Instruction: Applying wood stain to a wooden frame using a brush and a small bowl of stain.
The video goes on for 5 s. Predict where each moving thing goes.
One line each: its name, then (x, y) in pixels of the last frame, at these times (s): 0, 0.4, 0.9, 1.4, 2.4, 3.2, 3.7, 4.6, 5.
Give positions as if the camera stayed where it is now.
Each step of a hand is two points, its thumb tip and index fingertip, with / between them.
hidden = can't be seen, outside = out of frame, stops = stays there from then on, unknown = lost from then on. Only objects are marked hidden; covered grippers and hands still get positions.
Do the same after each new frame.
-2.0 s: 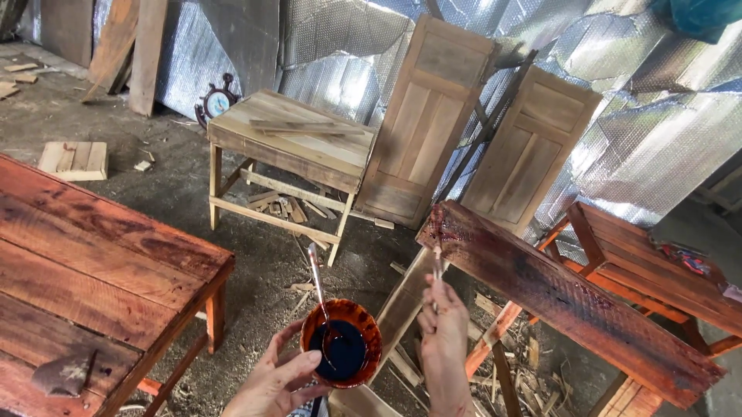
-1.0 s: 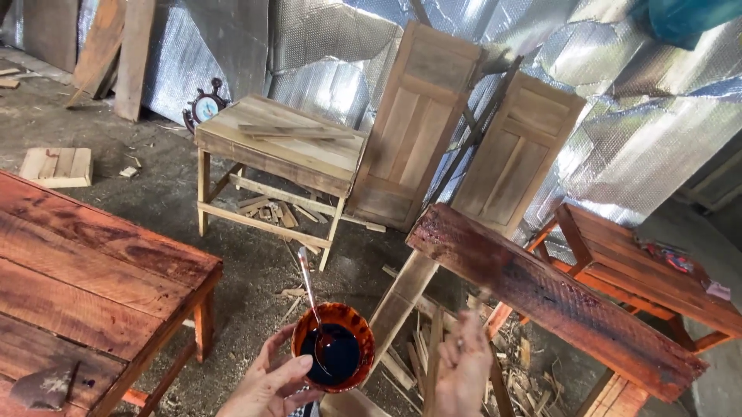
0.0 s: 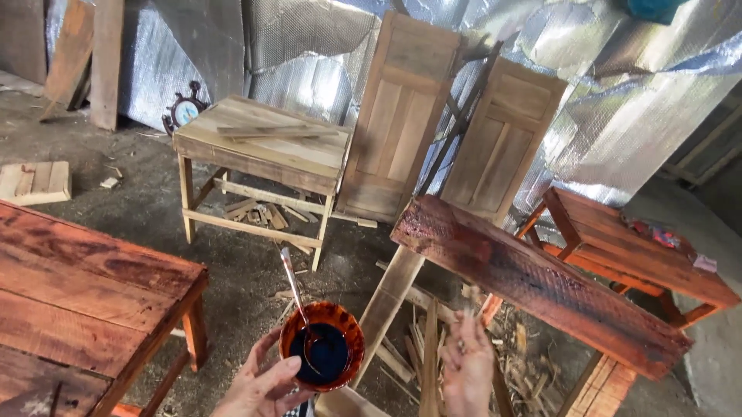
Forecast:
small paintbrush: (475, 303) (444, 275) (446, 272) (442, 284) (415, 266) (449, 300) (419, 278) (436, 277) (450, 314)
right hand: (458, 317)/(450, 311) (439, 302)/(431, 299) (444, 299)/(435, 303) (456, 311)/(447, 312) (422, 305)/(418, 299) (458, 340)/(447, 332) (421, 313)/(412, 311) (437, 312)/(428, 307) (458, 322)/(447, 318)

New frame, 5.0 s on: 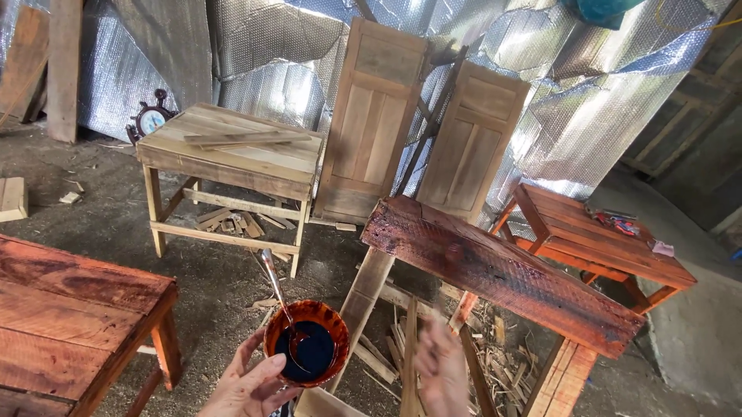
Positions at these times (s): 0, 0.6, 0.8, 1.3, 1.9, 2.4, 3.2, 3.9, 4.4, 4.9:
small paintbrush: (427, 310) (496, 321) (393, 277) (455, 292) (411, 226) (416, 230) (415, 236) (414, 267) (437, 277) (433, 272)
right hand: (435, 318)/(425, 314) (477, 339)/(466, 336) (396, 311)/(388, 314) (471, 324)/(469, 312) (439, 247)/(429, 229) (441, 249)/(434, 233) (441, 257)/(434, 235) (458, 285)/(441, 259) (466, 305)/(456, 281) (444, 307)/(445, 285)

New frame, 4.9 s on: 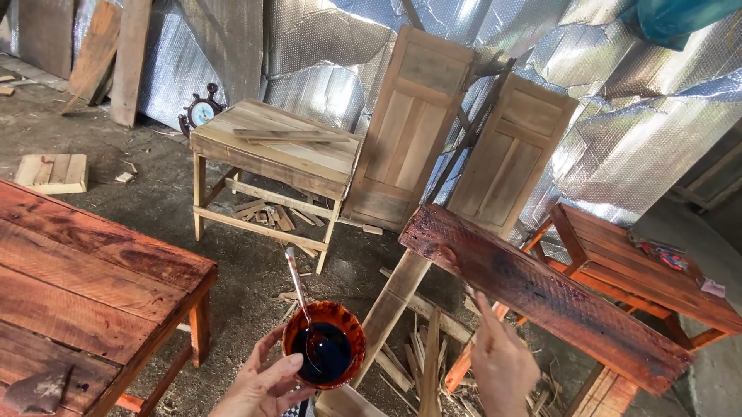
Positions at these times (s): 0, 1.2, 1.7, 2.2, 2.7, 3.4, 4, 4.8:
small paintbrush: (466, 285) (472, 316) (482, 328) (497, 340) (515, 345) (540, 359) (495, 319) (423, 278)
right hand: (474, 322)/(478, 299) (462, 349)/(461, 341) (471, 359)/(469, 351) (488, 371)/(484, 366) (497, 375)/(493, 368) (509, 386)/(503, 378) (470, 340)/(462, 332) (421, 311)/(416, 306)

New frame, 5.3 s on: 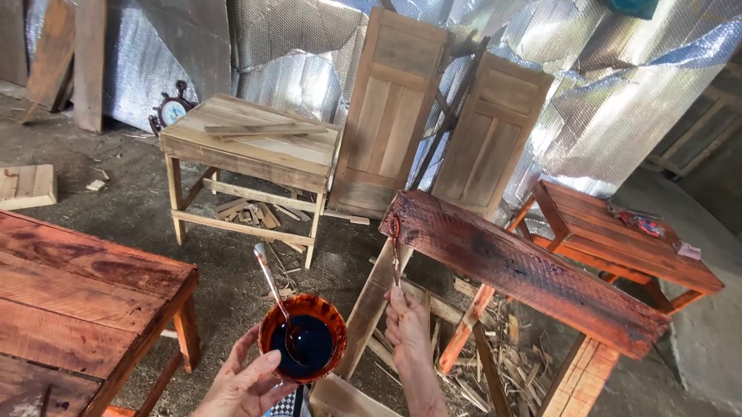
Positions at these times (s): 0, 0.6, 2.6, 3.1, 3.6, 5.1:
orange stain bowl with spoon: (303, 338) (297, 333) (339, 344) hidden hidden (330, 344)
small paintbrush: (395, 255) (428, 235) (507, 352) (502, 327) (572, 362) (515, 302)
left hand: (275, 350)/(263, 329) (270, 351)/(256, 330) (315, 352)/(296, 331) unknown
right hand: (396, 288)/(387, 292) (422, 270)/(412, 276) (494, 372)/(484, 374) (493, 345)/(475, 354) (546, 378)/(530, 381) (506, 320)/(496, 311)

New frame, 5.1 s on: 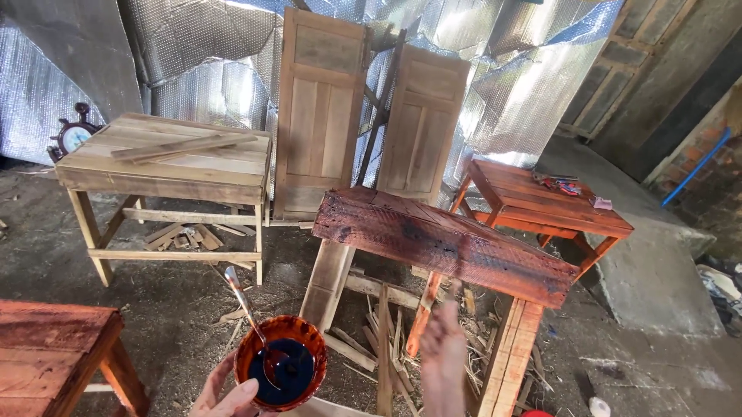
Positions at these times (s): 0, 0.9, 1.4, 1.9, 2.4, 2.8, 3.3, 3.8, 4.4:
orange stain bowl with spoon: (281, 363) (286, 359) (278, 363) (281, 367) (272, 368) (250, 372) (248, 374) (232, 376) (104, 386)
small paintbrush: (456, 284) (414, 271) (401, 266) (537, 305) (359, 284) (357, 271) (369, 308) (265, 357) (155, 372)
left hand: (254, 380)/(236, 359) (259, 377)/(243, 358) (252, 379)/(235, 359) (253, 378)/(236, 359) (243, 384)/(225, 368) (225, 392)/(208, 371) (227, 392)/(209, 370) (210, 395)/(197, 372) (94, 406)/(103, 389)
right hand: (450, 302)/(440, 295) (418, 286)/(413, 296) (403, 292)/(399, 301) (513, 317)/(505, 325) (366, 293)/(357, 314) (377, 292)/(378, 291) (395, 321)/(387, 339) (311, 346)/(314, 355) (188, 361)/(183, 355)

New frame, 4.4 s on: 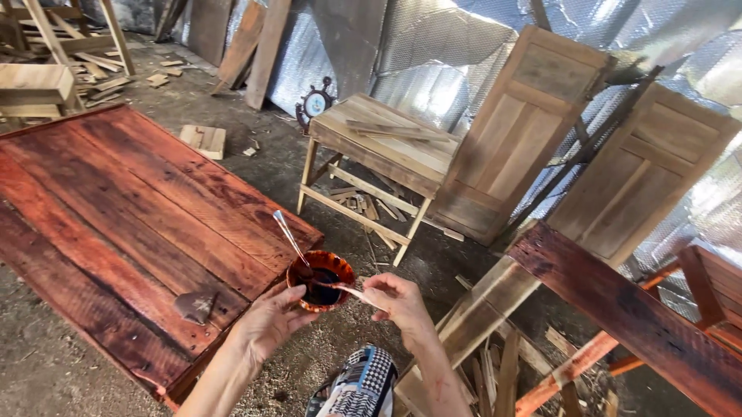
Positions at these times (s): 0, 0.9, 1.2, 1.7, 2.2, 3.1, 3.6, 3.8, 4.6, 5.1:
orange stain bowl with spoon: (320, 281) (263, 248) stops
small paintbrush: (351, 291) (288, 267) (287, 274) (281, 274) stops
brown sandpaper piece: (196, 306) (196, 306) (196, 306) (196, 306) (195, 317) (448, 363) (489, 359) (482, 315) (478, 316) (489, 314)
partly stained wooden table frame: (620, 330) (620, 330) (620, 330) (620, 330) (620, 330) (620, 330) (647, 353) (666, 327) (667, 298) (666, 300)
left hand: (303, 291)/(306, 283) (247, 251)/(249, 251) (242, 248)/(218, 230) (215, 320)/(197, 278) (210, 334)/(206, 292) (425, 346)/(430, 349) (444, 349)/(439, 365) (461, 331)/(460, 337) (458, 361)/(445, 329) (455, 367)/(444, 333)
right hand: (365, 295)/(363, 289) (308, 277)/(308, 267) (316, 266)/(308, 258) (309, 266)/(299, 257) (320, 269)/(304, 267) (455, 363)/(455, 355) (490, 357)/(488, 349) (484, 310)/(483, 313) (482, 309)/(527, 297) (500, 307)/(513, 306)

